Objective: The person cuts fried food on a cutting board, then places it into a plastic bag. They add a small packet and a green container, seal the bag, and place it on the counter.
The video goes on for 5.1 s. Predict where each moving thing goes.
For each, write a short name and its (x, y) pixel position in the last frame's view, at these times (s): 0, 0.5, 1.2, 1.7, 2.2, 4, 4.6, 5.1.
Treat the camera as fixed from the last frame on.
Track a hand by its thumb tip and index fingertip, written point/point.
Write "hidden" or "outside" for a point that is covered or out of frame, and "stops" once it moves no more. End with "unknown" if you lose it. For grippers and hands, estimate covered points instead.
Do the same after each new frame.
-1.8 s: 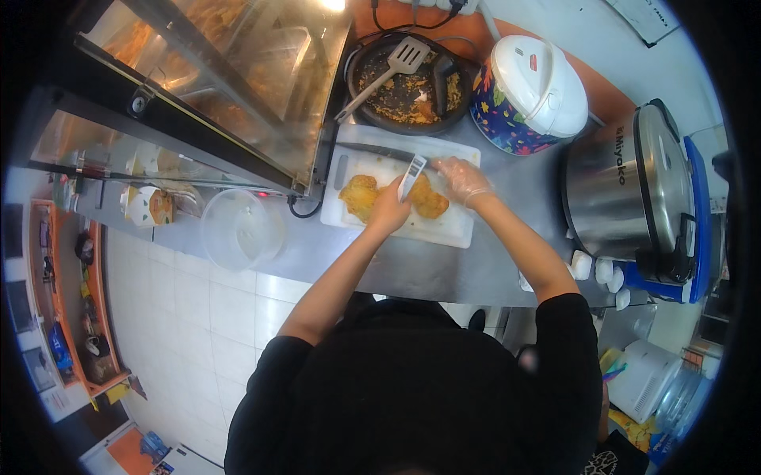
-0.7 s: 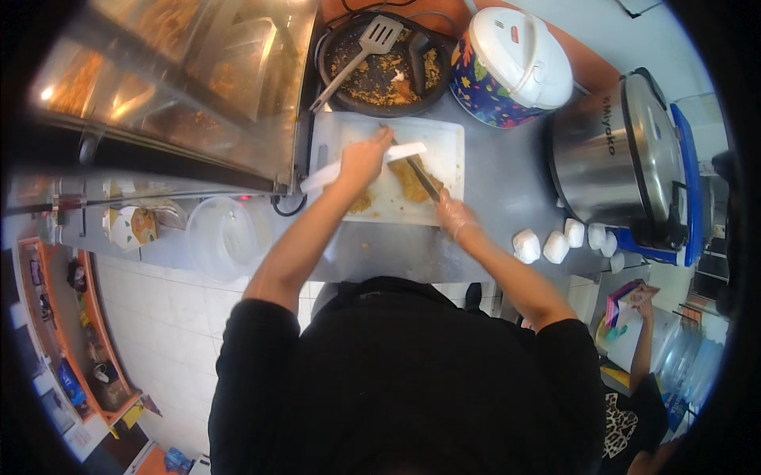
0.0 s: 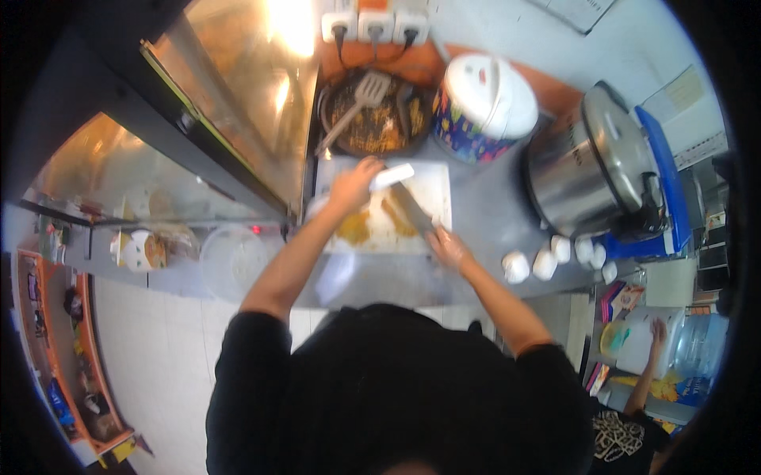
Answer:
large kitchen knife with white handle: (417, 216) (464, 245) (438, 220) (411, 229) (394, 232) hidden (454, 239) (454, 239)
long white paper receipt: (359, 188) (390, 222) (377, 191) (357, 209) (349, 209) (140, 338) (368, 273) (328, 316)
piece of fried chicken: (402, 214) (419, 214) (410, 215) (410, 215) (410, 215) (441, 201) (387, 255) (349, 287)
white paper takeaway box: (145, 251) (145, 251) (145, 251) (145, 251) (145, 251) (108, 291) (392, 237) (346, 277)
left hand: (369, 193)/(383, 166) (420, 228)/(406, 205) (390, 187)/(414, 170) (368, 199)/(389, 183) (351, 205)/(370, 184) (121, 320)/(114, 318) (366, 253)/(363, 256) (318, 297)/(319, 292)
right hand: (428, 234)/(434, 231) (462, 262)/(468, 262) (444, 237)/(451, 236) (418, 241)/(427, 240) (402, 241)/(407, 250) (460, 171)/(455, 174) (395, 246)/(384, 235) (404, 201)/(405, 193)

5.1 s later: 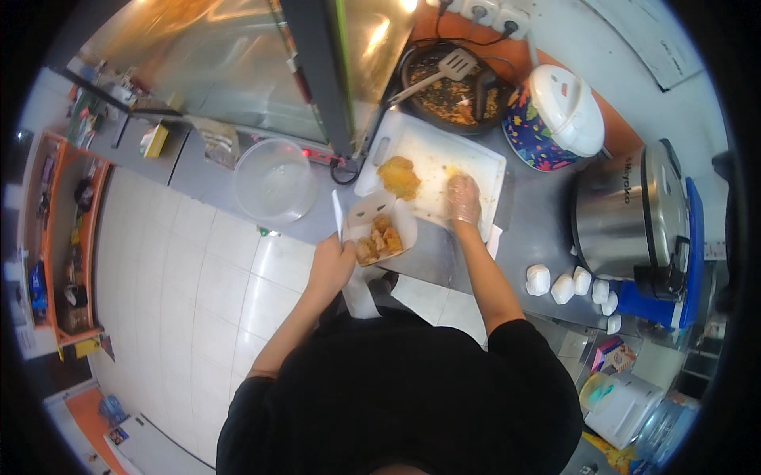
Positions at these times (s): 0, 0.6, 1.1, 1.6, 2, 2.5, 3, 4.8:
large kitchen knife with white handle: (498, 221) (498, 221) (498, 221) (504, 232) (457, 203) (445, 211) (434, 204) (436, 201)
long white paper receipt: (350, 261) (214, 303) (200, 196) (279, 198) (411, 168) (407, 173) (394, 174) (401, 166)
piece of fried chicken: (379, 240) (256, 237) (197, 172) stops
piece of fried chicken: (398, 177) (398, 177) (442, 189) stops
white paper takeaway box: (379, 230) (237, 224) (186, 170) stops
left hand: (348, 239)/(349, 235) (199, 245)/(205, 253) (179, 178)/(186, 186) (280, 209)/(291, 190) (418, 165)/(446, 157) (421, 169)/(441, 163) (407, 171)/(429, 160) (407, 163)/(438, 156)
right hand: (455, 180)/(458, 173) (412, 153)/(409, 148) (455, 198)/(485, 184) (498, 246)/(505, 240) (458, 222)/(461, 222) (448, 228)/(452, 230) (434, 224)/(439, 228) (439, 217)/(442, 221)

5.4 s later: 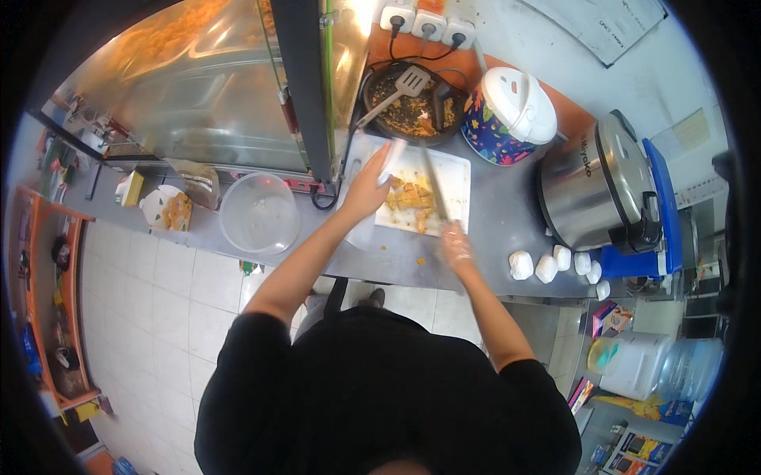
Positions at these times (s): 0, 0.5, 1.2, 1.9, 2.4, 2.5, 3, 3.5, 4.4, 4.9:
large kitchen knife with white handle: (441, 209) (474, 203) stops
long white paper receipt: (376, 194) (280, 312) (173, 293) (169, 288) (166, 294) (168, 291) (167, 295) (135, 287) (142, 323) (138, 326)
piece of fried chicken: (411, 199) (410, 192) (429, 183) (159, 209) (173, 213) stops
left hand: (391, 178)/(388, 150) (266, 285)/(276, 280) (161, 274)/(164, 268) (155, 272)/(156, 266) (142, 283)/(139, 278) (143, 279)/(140, 276) (149, 288)/(146, 275) (122, 281)/(121, 270) (129, 319)/(131, 312) (123, 322)/(126, 314)
right hand: (445, 225)/(451, 225) (384, 193)/(420, 175) (433, 163)/(430, 166) (142, 212)/(146, 212) (360, 205)/(370, 204) (373, 172)/(395, 157) (384, 168)/(382, 166) (156, 196)/(162, 190) (120, 47)/(124, 41) (113, 46)/(119, 40)

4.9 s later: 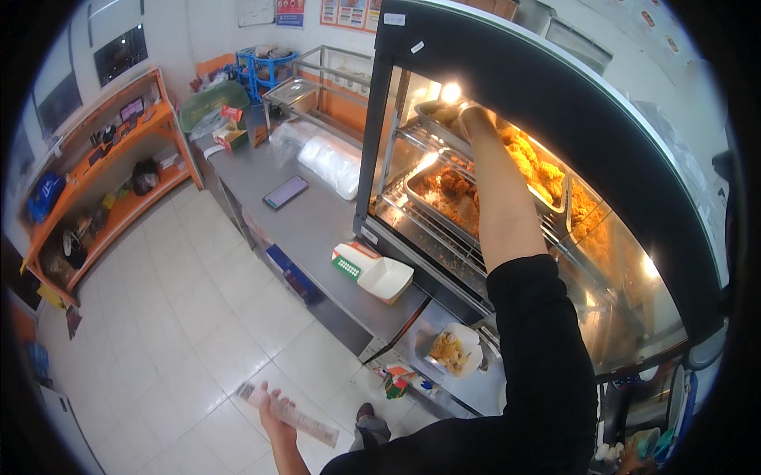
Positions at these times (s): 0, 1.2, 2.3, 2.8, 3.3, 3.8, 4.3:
large kitchen knife with white handle: (602, 411) (602, 411) (594, 419) (589, 421) (597, 418) (585, 421) (597, 440)
long white paper receipt: (287, 413) (592, 436) (575, 400) (565, 391) (569, 382) (569, 384) (568, 390)
piece of fried chicken: (449, 115) (582, 404) (592, 410) stops
left hand: (263, 397)/(264, 384) (616, 400)/(616, 416) (573, 405)/(574, 396) (572, 396)/(585, 391) (580, 389)/(591, 384) (576, 391)/(588, 387) (573, 415)/(577, 397)
right hand: (461, 105)/(468, 106) (579, 398)/(578, 395) (584, 433)/(585, 431) (580, 434)/(578, 434) (590, 428)/(589, 427) (571, 429)/(572, 426) (577, 449)/(573, 453)

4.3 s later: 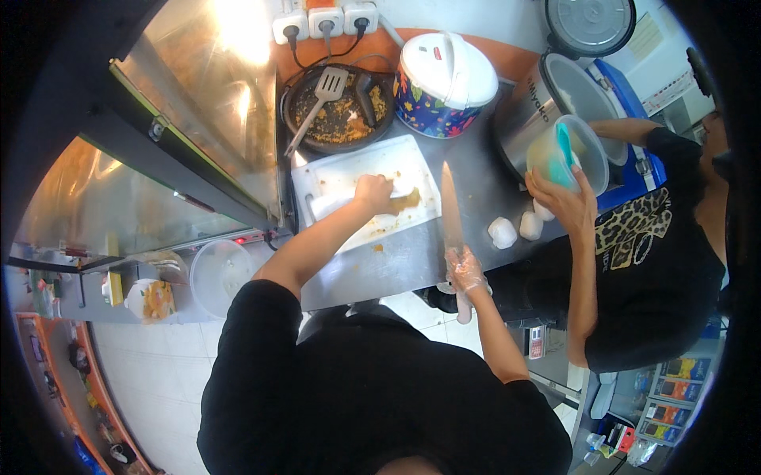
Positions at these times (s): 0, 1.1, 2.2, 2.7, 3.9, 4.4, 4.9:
large kitchen knife with white handle: (453, 237) (399, 208) (383, 212) (379, 215) (409, 180) (409, 180) hidden
long white paper receipt: (357, 196) (344, 197) (336, 200) (337, 203) (485, 285) (591, 453) (650, 397)
piece of fried chicken: (402, 201) (379, 186) (379, 186) (379, 186) (379, 186) (379, 186) hidden
left hand: (396, 218)/(387, 191) (360, 189)/(378, 167) (339, 193)/(353, 170) (334, 204)/(345, 179) (479, 281)/(555, 236) (595, 454)/(622, 447) (665, 394)/(663, 398)
right hand: (448, 252)/(453, 256) (412, 224)/(417, 222) (393, 223)/(397, 222) (387, 223)/(392, 223) (448, 353)/(441, 351) (468, 452)/(458, 450) (510, 435)/(501, 434)

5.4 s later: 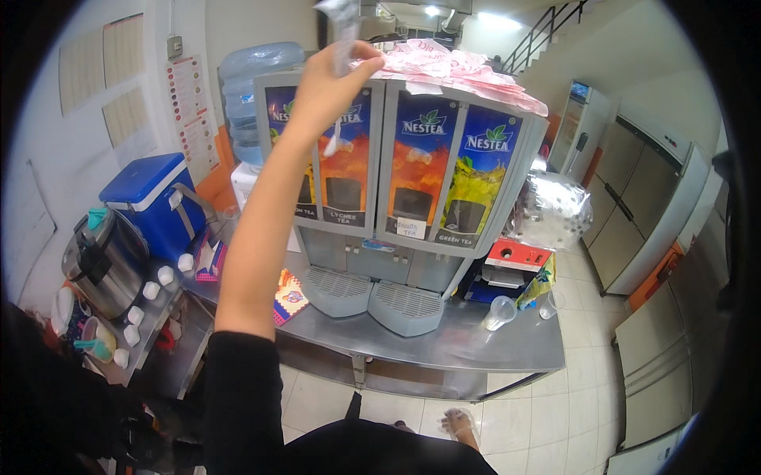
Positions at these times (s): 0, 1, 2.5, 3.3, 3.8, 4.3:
long white paper receipt: (340, 65) hidden (607, 254) (519, 170) (460, 131) (386, 128)
left hand: (381, 63)/(376, 55) outside (608, 247)/(613, 242) (518, 164)/(516, 160) (460, 127)/(458, 125) (387, 123)/(382, 124)
right hand: (448, 410)/(442, 415) (392, 401)/(389, 401) (594, 369)/(593, 372) (535, 214)/(534, 217) (513, 221)/(513, 223) (426, 148)/(426, 150)

